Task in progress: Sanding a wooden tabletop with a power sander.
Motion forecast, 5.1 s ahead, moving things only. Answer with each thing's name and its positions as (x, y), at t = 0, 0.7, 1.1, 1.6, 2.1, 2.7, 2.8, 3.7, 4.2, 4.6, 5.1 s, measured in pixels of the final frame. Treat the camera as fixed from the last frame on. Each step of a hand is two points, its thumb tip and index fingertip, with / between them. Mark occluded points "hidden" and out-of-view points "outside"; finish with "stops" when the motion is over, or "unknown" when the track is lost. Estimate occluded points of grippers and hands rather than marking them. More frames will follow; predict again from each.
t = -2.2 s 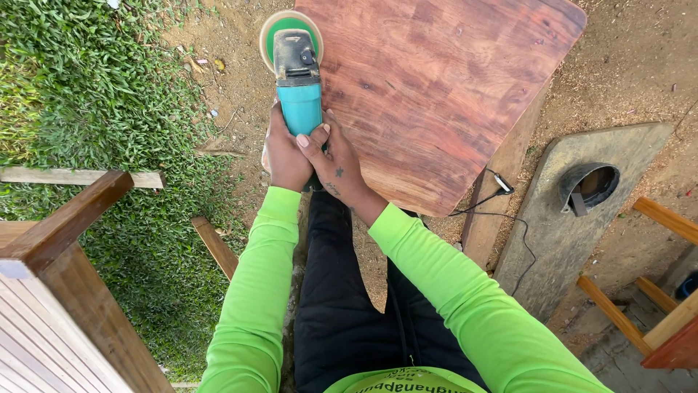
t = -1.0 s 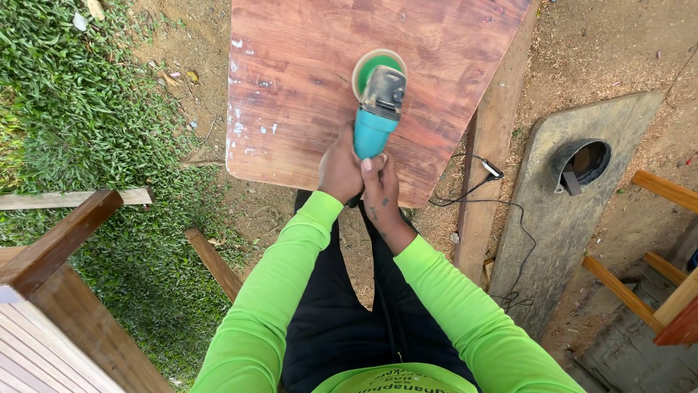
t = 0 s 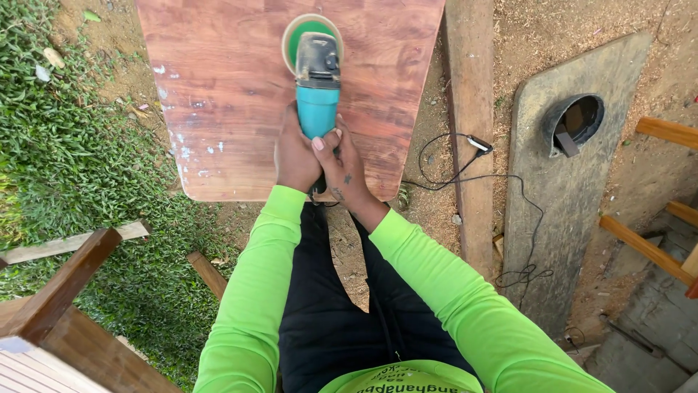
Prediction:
teal power sander with green disc: (316, 79) (308, 84) (267, 69) (393, 96) (303, 72) (382, 64) (397, 68) (293, 79) (400, 124) (317, 124) (350, 135)
left hand: (338, 129)/(308, 104) (334, 131)/(304, 110) (301, 117)/(273, 96) (395, 145)/(369, 123) (332, 118)/(304, 98) (395, 117)/(364, 88) (405, 121)/(377, 92) (323, 126)/(293, 106) (401, 169)/(377, 139) (340, 167)/(311, 142) (362, 180)/(335, 166)
right hand: (317, 141)/(330, 112) (309, 145)/(323, 115) (279, 132)/(295, 98) (377, 149)/(377, 138) (312, 129)/(320, 101) (372, 122)/(377, 99) (386, 126)/(391, 103) (302, 142)/(308, 111) (383, 173)/(381, 162) (320, 178)/(332, 149) (346, 189)/(356, 160)

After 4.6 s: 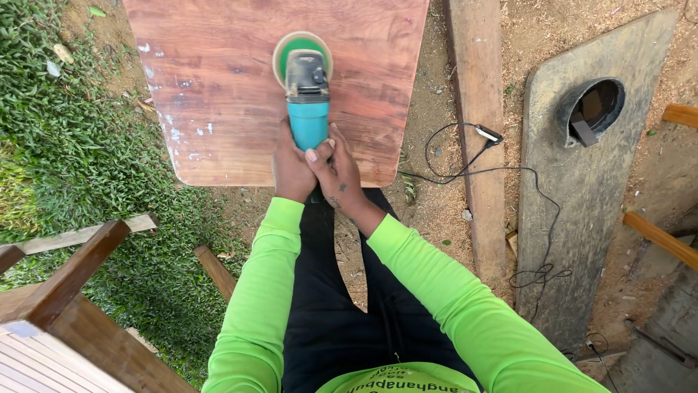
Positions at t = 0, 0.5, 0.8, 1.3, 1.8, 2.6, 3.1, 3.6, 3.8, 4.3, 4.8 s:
teal power sander with green disc: (306, 95) (343, 108) (391, 127) (249, 127) (189, 161) (158, 212) (158, 216) (164, 225) (164, 223) (191, 203) (188, 208)
left hand: (331, 139)/(301, 115) (355, 155)/(328, 142) (389, 172)/(367, 147) (281, 163)/(253, 147) (228, 189)/(197, 179) (201, 225)/(181, 223) (200, 227)/(180, 226) (206, 235)/(187, 235) (205, 233)/(184, 233) (226, 224)/(199, 219) (226, 227)/(202, 224)
right hand: (311, 153)/(324, 124) (338, 164)/(350, 135) (374, 179)/(377, 160) (263, 181)/(274, 147) (215, 208)/(225, 171) (189, 256)/(191, 212) (189, 256)/(191, 214) (193, 265)/(198, 222) (193, 263)/(198, 222) (217, 248)/(224, 209) (215, 252)/(221, 213)

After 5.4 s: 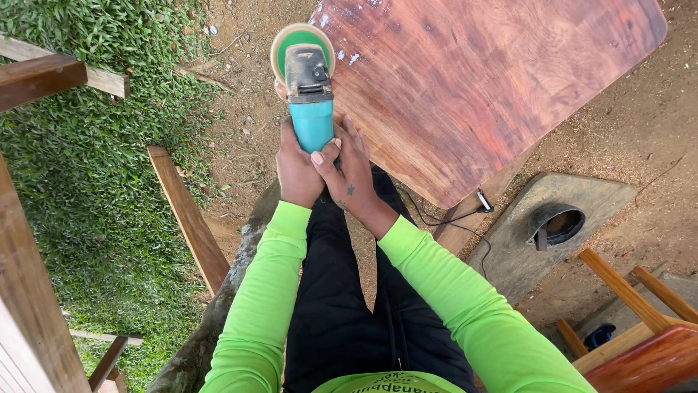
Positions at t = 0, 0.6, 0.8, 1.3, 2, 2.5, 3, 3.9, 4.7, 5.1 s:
teal power sander with green disc: (309, 92) (316, 87) (302, 88) (337, 96) (331, 88) (345, 103) (349, 121) (398, 153) (403, 147) (406, 144)
left hand: (338, 140)/(305, 118) (345, 135)/(310, 112) (335, 134)/(304, 116) (358, 146)/(324, 118) (353, 138)/(321, 108) (356, 152)/(326, 122) (358, 169)/(326, 130) (390, 196)/(370, 156) (399, 193)/(379, 153) (402, 189)/(382, 148)
right hand: (313, 156)/(329, 123) (320, 152)/(334, 121) (310, 152)/(327, 119) (333, 159)/(350, 129) (326, 151)/(346, 119) (334, 163)/(349, 133) (334, 177)/(345, 147) (375, 202)/(383, 177) (383, 196)/(391, 171) (386, 196)/(399, 169)

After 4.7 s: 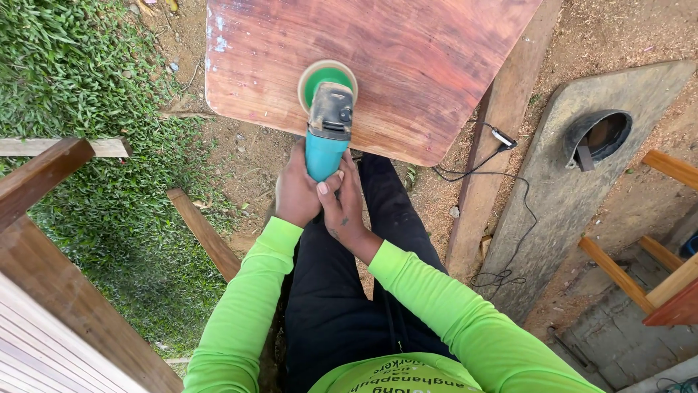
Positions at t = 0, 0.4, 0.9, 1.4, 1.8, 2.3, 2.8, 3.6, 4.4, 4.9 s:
teal power sander with green disc: (328, 126) (331, 121) (367, 128) (368, 125) (388, 126) (396, 121) (225, 134) (219, 138) (249, 148) (211, 143)
left hand: (342, 174)/(311, 140) (344, 169)/(311, 134) (373, 175)/(344, 137) (376, 171)/(347, 135) (394, 172)/(365, 134) (399, 169)/(372, 134) (267, 168)/(235, 154) (259, 172)/(226, 159) (284, 183)/(247, 165) (256, 173)/(224, 164)
right hand: (320, 184)/(328, 154) (324, 182)/(337, 149) (355, 185)/(364, 155) (356, 183)/(366, 152) (376, 182)/(387, 154) (383, 177)/(391, 151) (248, 191)/(258, 150) (240, 195)/(250, 153) (265, 204)/(272, 167) (239, 199)/(247, 157)

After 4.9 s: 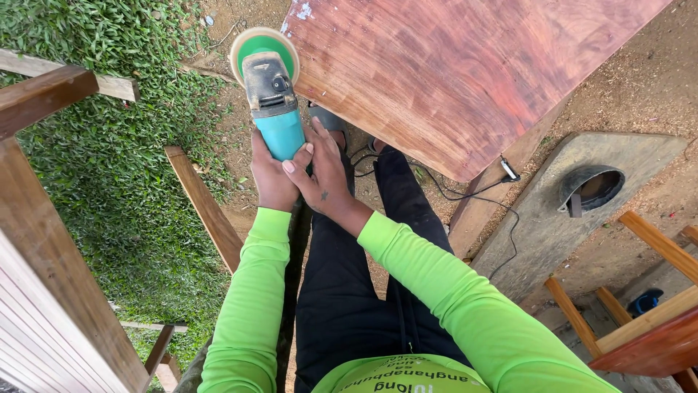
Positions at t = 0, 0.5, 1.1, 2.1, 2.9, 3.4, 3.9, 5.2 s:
teal power sander with green disc: (273, 99) (281, 100) (306, 114) (310, 122) (269, 102) (282, 98) (343, 119) (278, 78)
left hand: (309, 144)/(276, 125) (316, 143)/(284, 125) (336, 156)/(305, 139) (337, 163)/(304, 142) (307, 143)/(277, 129) (318, 141)/(285, 126) (358, 166)/(324, 133) (309, 129)/(264, 99)
right hand: (286, 165)/(303, 124) (294, 164)/(309, 127) (314, 173)/(327, 139) (316, 179)/(331, 145) (285, 164)/(299, 126) (295, 160)/(308, 124) (336, 178)/(350, 143) (290, 143)/(291, 120)

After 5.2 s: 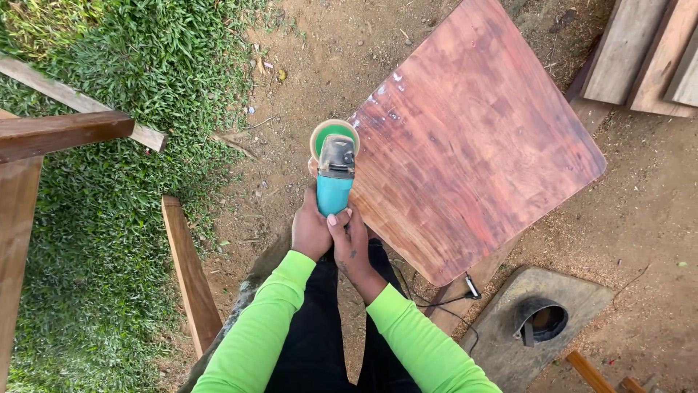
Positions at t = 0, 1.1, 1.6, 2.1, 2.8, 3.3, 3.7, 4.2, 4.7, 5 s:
teal power sander with green disc: (335, 170) (341, 156) (346, 152) (350, 145) (373, 135) (377, 128) (396, 135) (408, 122) (392, 111) (382, 109)
left hand: (349, 211)/(319, 181) (353, 197)/(325, 172) (357, 193)/(332, 168) (363, 188)/(332, 156) (384, 178)/(358, 150) (389, 171)/(362, 140) (401, 179)/(378, 150) (410, 167)/(388, 137) (403, 157)/(376, 125) (396, 154)/(371, 130)
right hand: (331, 217)/(333, 200) (334, 202)/(341, 182) (340, 198)/(347, 176) (343, 193)/(354, 172) (366, 183)/(377, 164) (367, 176)/(379, 157) (385, 182)/(401, 163) (393, 169)/(401, 151) (384, 160)/(393, 142) (376, 158)/(387, 142)

